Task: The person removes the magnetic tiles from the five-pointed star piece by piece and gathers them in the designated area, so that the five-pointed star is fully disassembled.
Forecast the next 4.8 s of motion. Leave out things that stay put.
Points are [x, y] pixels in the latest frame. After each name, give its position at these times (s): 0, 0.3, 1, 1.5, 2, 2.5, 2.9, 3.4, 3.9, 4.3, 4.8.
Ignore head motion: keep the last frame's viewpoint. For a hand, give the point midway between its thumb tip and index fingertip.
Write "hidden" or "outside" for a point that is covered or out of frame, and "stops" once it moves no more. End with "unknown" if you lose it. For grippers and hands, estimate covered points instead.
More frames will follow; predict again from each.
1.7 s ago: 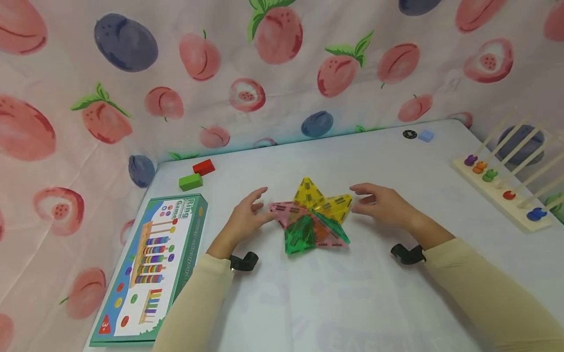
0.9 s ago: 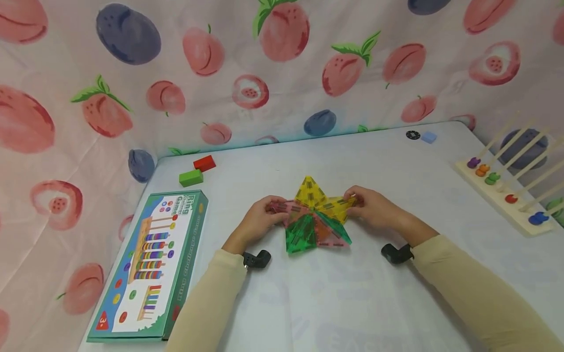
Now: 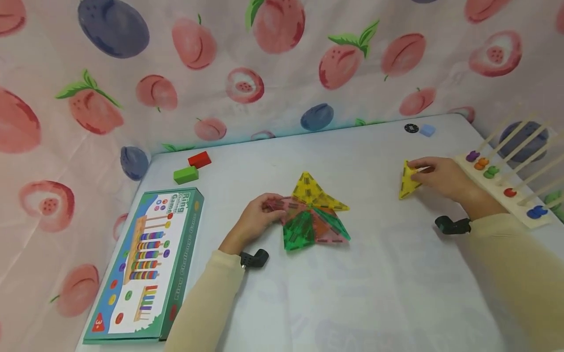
yellow triangular magnetic tile: [408, 182] [413, 173] [411, 168] [417, 159] stops
yellow triangular magnetic tile: [331, 202] [331, 202] [331, 202] [331, 202] [328, 200] [329, 195] [332, 188] [377, 168] [392, 165] [393, 162] [402, 161]
right hand: [409, 169] [413, 164] [411, 171] [382, 174] [336, 198] [333, 194] [336, 186] [379, 164] [396, 163] [396, 162] [400, 158]

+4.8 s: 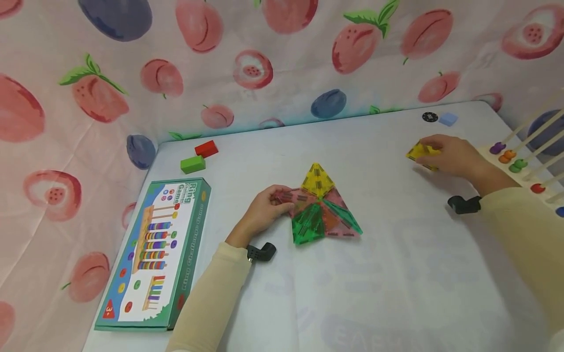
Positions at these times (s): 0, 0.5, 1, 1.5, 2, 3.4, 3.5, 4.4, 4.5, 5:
green triangular magnetic tile: [344, 215] [344, 215] [344, 215] [344, 215] [344, 215] [344, 213] [343, 213] [405, 216] [426, 213] [469, 182]
right hand: [418, 149] [425, 149] [425, 147] [427, 149] [422, 155] [341, 206] [341, 207] [403, 207] [423, 202] [467, 172]

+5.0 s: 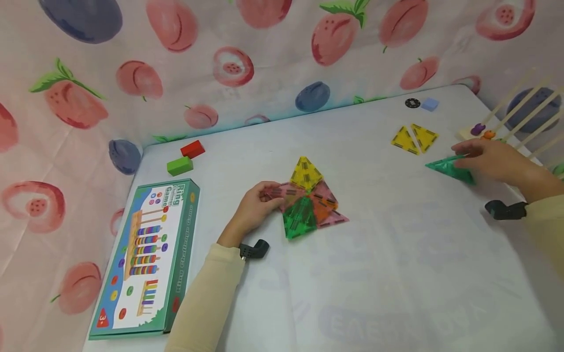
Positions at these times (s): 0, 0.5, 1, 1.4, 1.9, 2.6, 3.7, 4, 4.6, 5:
green triangular magnetic tile: [452, 168] [445, 162] [442, 159] [443, 159] [448, 162] stops
pink triangular magnetic tile: [331, 218] [331, 218] [331, 218] [331, 218] [331, 218] [331, 216] [430, 176] [433, 173] [430, 170] [429, 170]
right hand: [450, 157] [447, 161] [442, 158] [442, 157] [419, 154] [329, 216] [430, 176] [436, 175] [434, 172] [424, 168]

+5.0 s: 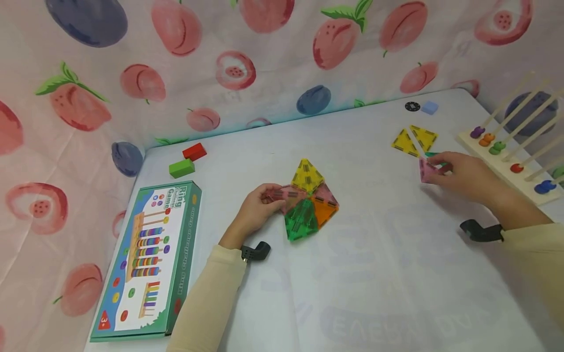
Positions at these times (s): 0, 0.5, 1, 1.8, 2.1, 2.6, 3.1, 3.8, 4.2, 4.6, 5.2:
green triangular magnetic tile: [294, 218] [295, 221] [309, 222] [333, 213] [334, 207] [349, 195] [392, 168] [396, 162] stops
green triangular magnetic tile: [308, 223] [308, 225] [321, 223] [336, 204] [335, 205] [335, 207] [335, 207] [335, 207] [335, 207] [335, 207] [348, 217]
pink triangular magnetic tile: [291, 198] [287, 201] [285, 219] [314, 227] [316, 223] stops
left hand: [285, 196] [279, 197] [277, 210] [284, 195] stops
right hand: [424, 170] [344, 207] [322, 205] [338, 197] [337, 190] [351, 191] [395, 168] [402, 162] [391, 164] [348, 207] [353, 213]

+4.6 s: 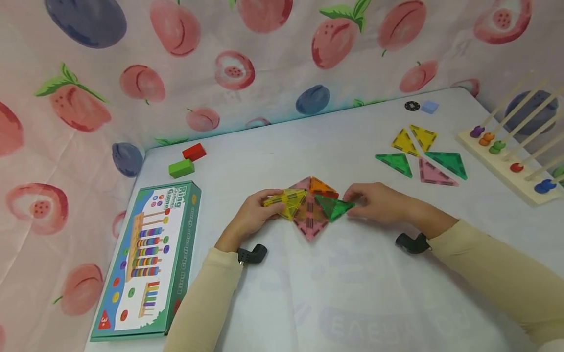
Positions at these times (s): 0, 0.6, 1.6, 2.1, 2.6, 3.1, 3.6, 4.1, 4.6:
multicolored magnetic tile star structure: [308, 206] [308, 206] [308, 206] [308, 206] [308, 206] [302, 216] stops
green triangular magnetic tile: [334, 206] [347, 217] [378, 177] [379, 173] stops
pink triangular magnetic tile: [316, 222] [316, 222] [316, 222] [316, 222] [316, 222] [326, 219] [332, 213] [330, 202] [330, 202]
pink triangular magnetic tile: [303, 223] [303, 223] [303, 223] [303, 223] [303, 223] [325, 230] [333, 226] [335, 215] [335, 215]
red triangular magnetic tile: hidden [327, 203] [327, 203] [327, 203] [325, 203] [314, 198] [314, 197] [309, 191] [308, 191]
left hand: [286, 200] [285, 199] [286, 199] [286, 199] [285, 200] [285, 235] [293, 207] [301, 200] [295, 206]
right hand: [347, 207] [352, 213] [385, 181] [382, 176] [332, 207] [320, 207] [328, 204] [325, 196] [326, 195]

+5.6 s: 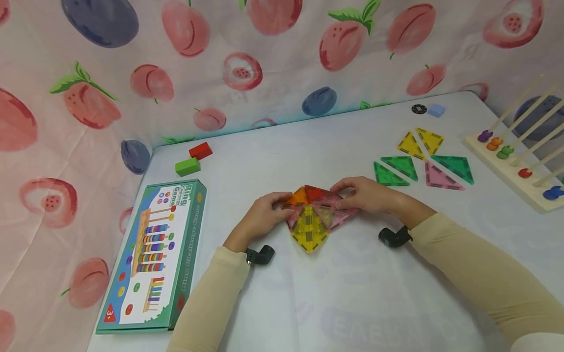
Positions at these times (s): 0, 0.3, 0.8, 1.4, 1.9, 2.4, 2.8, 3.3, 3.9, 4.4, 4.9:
pink triangular magnetic tile: [335, 200] [336, 201] [341, 203] [356, 190] [351, 151] stops
pink triangular magnetic tile: [340, 216] [340, 216] [340, 216] [340, 216] [340, 216] [340, 216] [338, 215] [335, 219] [347, 214] [350, 211] [348, 165]
red triangular magnetic tile: [316, 194] [316, 193] [327, 190] [333, 188] stops
lime green triangular magnetic tile: [325, 216] [325, 216] [325, 216] [325, 216] [325, 216] [325, 216] [325, 216] [328, 218] [343, 217] [347, 222] [348, 222]
right hand: [332, 199] [334, 199] [343, 200] [353, 190] [351, 150] unknown

